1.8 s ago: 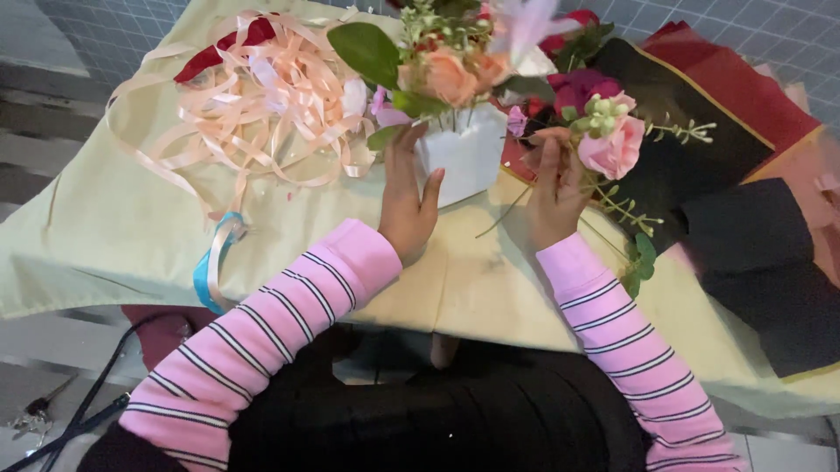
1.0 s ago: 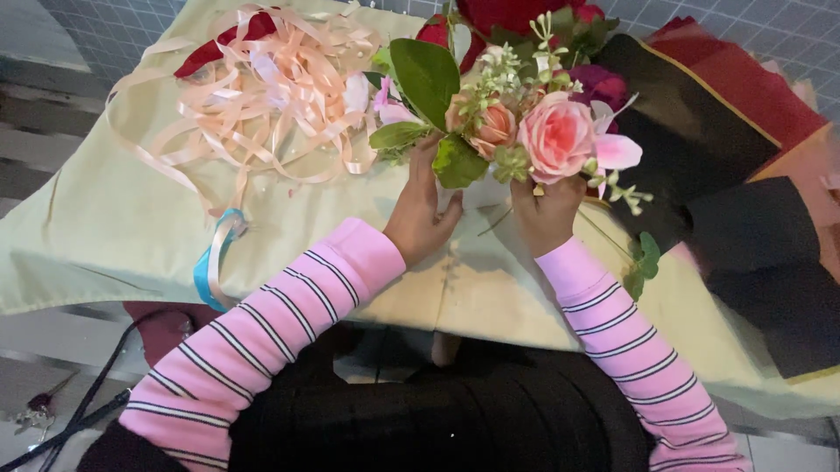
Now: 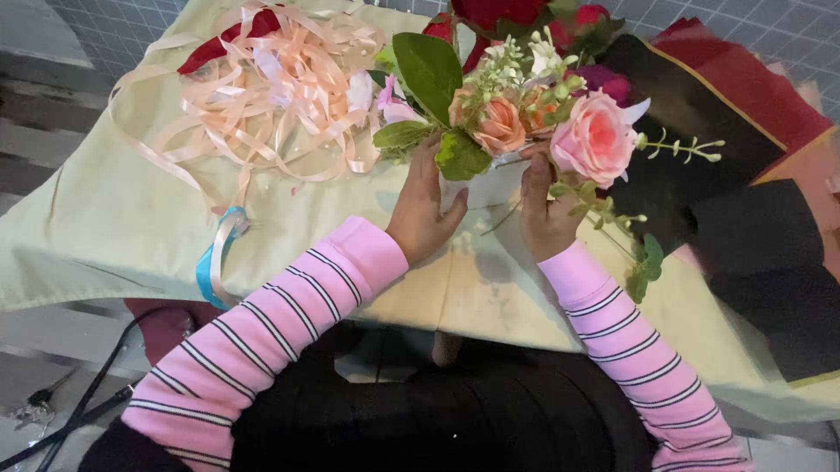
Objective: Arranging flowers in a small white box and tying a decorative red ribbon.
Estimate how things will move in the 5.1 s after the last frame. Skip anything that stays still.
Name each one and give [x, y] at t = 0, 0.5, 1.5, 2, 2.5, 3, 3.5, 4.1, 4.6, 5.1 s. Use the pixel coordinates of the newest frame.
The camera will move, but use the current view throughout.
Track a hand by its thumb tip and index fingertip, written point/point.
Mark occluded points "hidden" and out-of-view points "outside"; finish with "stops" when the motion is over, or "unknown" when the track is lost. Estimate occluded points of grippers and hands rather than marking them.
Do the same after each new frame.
pink rose with green sprigs: [593, 138] [555, 138] [543, 141] [535, 148] [536, 153] [523, 148] [520, 158] [524, 167] [522, 154] [524, 148]
left hand: [461, 187]/[452, 136] [463, 191]/[456, 137] [464, 176]/[465, 136] [463, 185]/[474, 155] [462, 186]/[476, 159] [462, 181]/[472, 142] [464, 187]/[472, 147] [470, 200]/[468, 145] [468, 204]/[472, 149] [484, 182]/[465, 142]
right hand: [540, 157]/[521, 167] [515, 163]/[526, 160] [511, 169]/[538, 154] [505, 171]/[531, 154] [499, 176]/[526, 159] [503, 177]/[530, 158] [501, 176]/[529, 157] [495, 180]/[524, 161] [493, 170]/[508, 160] [483, 166]/[495, 173]

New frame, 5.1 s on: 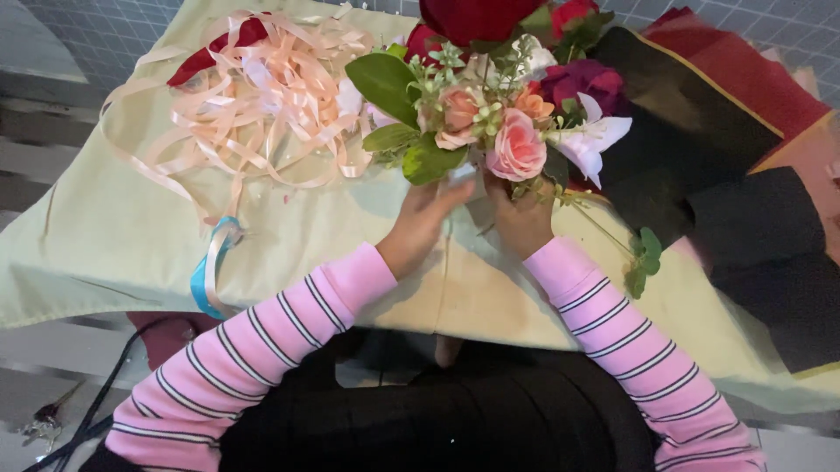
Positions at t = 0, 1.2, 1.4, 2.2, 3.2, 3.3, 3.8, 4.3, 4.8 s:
white foam box with flower arrangement: [469, 178] [454, 182] [457, 179] [446, 181] [444, 185] [445, 185] [430, 169] [438, 181] [437, 179]
pink rose with green sprigs: [516, 147] [508, 146] [505, 149] [475, 150] [485, 156] [481, 156] [423, 125] [470, 158] [464, 154]
left hand: [476, 183]/[456, 143] [475, 201]/[379, 130] [458, 195]/[413, 136] [434, 194]/[433, 164] [423, 202]/[421, 161] [419, 202]/[419, 163] [399, 194]/[398, 149] [414, 199]/[407, 151] [409, 190]/[405, 149]
right hand: [476, 166]/[488, 173] [478, 175]/[492, 181] [504, 178]/[479, 169] [546, 170]/[499, 161] [477, 191]/[541, 134] [479, 196]/[518, 169] [480, 174]/[473, 164] [486, 163]/[492, 154] [479, 162]/[491, 148]

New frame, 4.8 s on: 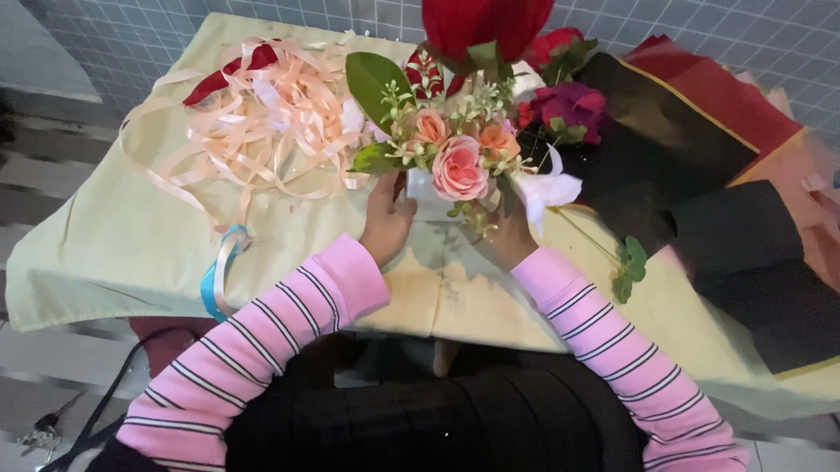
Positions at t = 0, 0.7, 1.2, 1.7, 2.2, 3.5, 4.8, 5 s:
pink rose with green sprigs: [459, 169] [457, 163] [458, 166] [453, 163] [457, 167] [469, 143] [434, 212] [457, 140]
left hand: [408, 203]/[404, 165] [423, 165]/[407, 139] [435, 158]/[413, 114] [440, 164]/[425, 121] [432, 162]/[412, 125] [449, 203]/[416, 158] [421, 213]/[415, 184] [442, 198]/[402, 145]
right hand: [473, 176]/[484, 163] [467, 177]/[486, 157] [461, 184]/[485, 159] [456, 188]/[485, 157] [451, 193]/[484, 155] [447, 195]/[486, 146] [469, 185]/[487, 142] [469, 180]/[487, 140]

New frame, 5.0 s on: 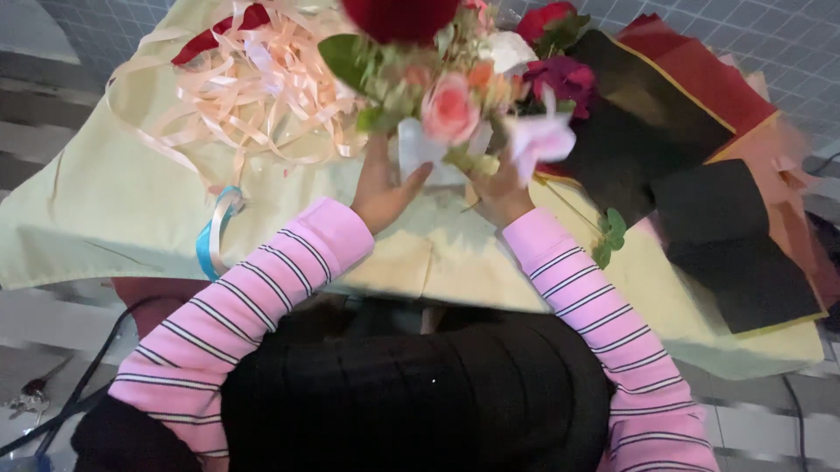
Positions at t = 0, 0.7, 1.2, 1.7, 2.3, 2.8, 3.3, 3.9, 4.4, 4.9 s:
white foam box with flower arrangement: [436, 151] [438, 156] [407, 147] [402, 141] [418, 148] [416, 147] [416, 147] [401, 134] [387, 108] [394, 118]
small lilac flower on a thin stem: [505, 95] [505, 95] [505, 95] [528, 78] [528, 75] [606, 101] [570, 64] [520, 72] [597, 69] [547, 63]
left hand: [432, 166]/[394, 112] [412, 157]/[389, 116] [367, 145]/[363, 99] [362, 141]/[351, 98] [411, 161]/[424, 126] [445, 233]/[457, 224] [443, 232]/[461, 219] [425, 175]/[394, 104] [408, 150]/[365, 82] [414, 164]/[381, 93]
right hand: [460, 149]/[477, 110] [492, 141]/[492, 124] [511, 136]/[507, 103] [528, 104]/[532, 101] [474, 128]/[501, 82] [570, 105]/[612, 83] [524, 117]/[509, 92] [488, 143]/[483, 125] [538, 122]/[549, 101] [463, 111]/[464, 91]

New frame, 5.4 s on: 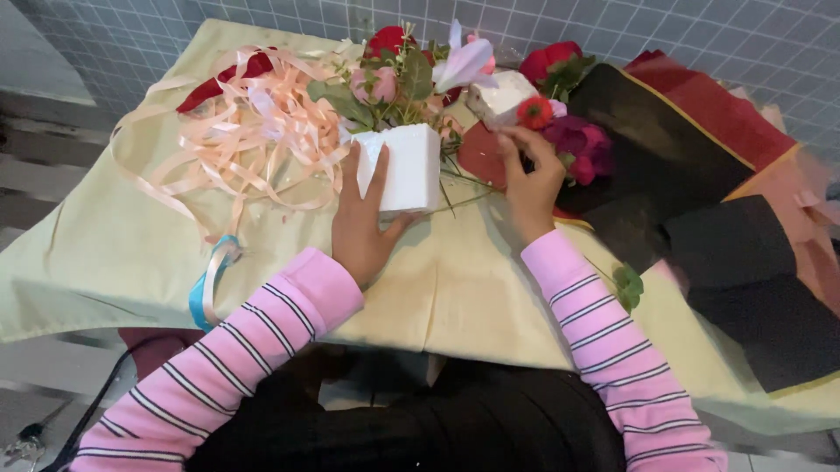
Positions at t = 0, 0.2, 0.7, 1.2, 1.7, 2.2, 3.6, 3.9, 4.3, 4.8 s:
small red flower on a thin stem: [534, 113] [481, 60] [421, 175] [427, 189] [433, 198] [436, 206] [431, 215] [428, 210] [436, 217] [431, 211]
left hand: [417, 212]/[385, 145] [422, 222]/[396, 153] [404, 207]/[405, 181] [424, 192]/[417, 184] [428, 203]/[425, 188] [411, 202]/[424, 203] [438, 225]/[436, 231] [431, 219]/[433, 233] [435, 225]/[439, 241] [420, 210]/[426, 220]
right hand: [504, 138]/[505, 127] [485, 154]/[480, 148] [468, 171]/[463, 173] [477, 166]/[461, 161] [434, 196]/[436, 197] [449, 194]/[443, 208] [435, 194]/[437, 223] [426, 218]/[442, 202] [431, 204]/[439, 213] [438, 195]/[436, 208]

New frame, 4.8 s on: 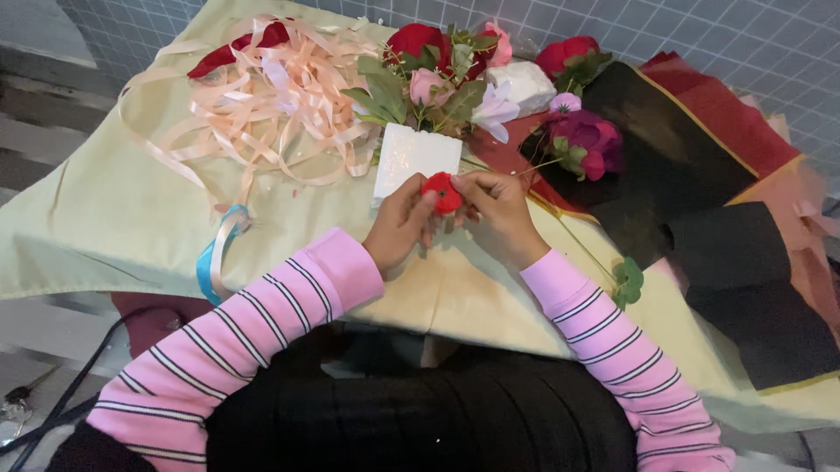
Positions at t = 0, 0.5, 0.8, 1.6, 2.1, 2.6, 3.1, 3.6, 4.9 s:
small red flower on a thin stem: [442, 194] [450, 205] [448, 210] [438, 194] [447, 206] [439, 214] [441, 208] [448, 205] [443, 192]
left hand: [432, 192]/[438, 203] [445, 212]/[442, 214] [441, 205]/[442, 216] [426, 187]/[437, 205] [437, 199]/[443, 215] [442, 203]/[439, 220] [433, 190]/[439, 214] [442, 212]/[442, 216] [427, 197]/[438, 203]
right hand: [453, 178]/[449, 191] [437, 197]/[448, 196] [446, 188]/[456, 205] [447, 185]/[448, 203] [440, 202]/[446, 213] [430, 223]/[447, 227] [440, 202]/[447, 216] [448, 196]/[450, 217] [450, 194]/[443, 177]

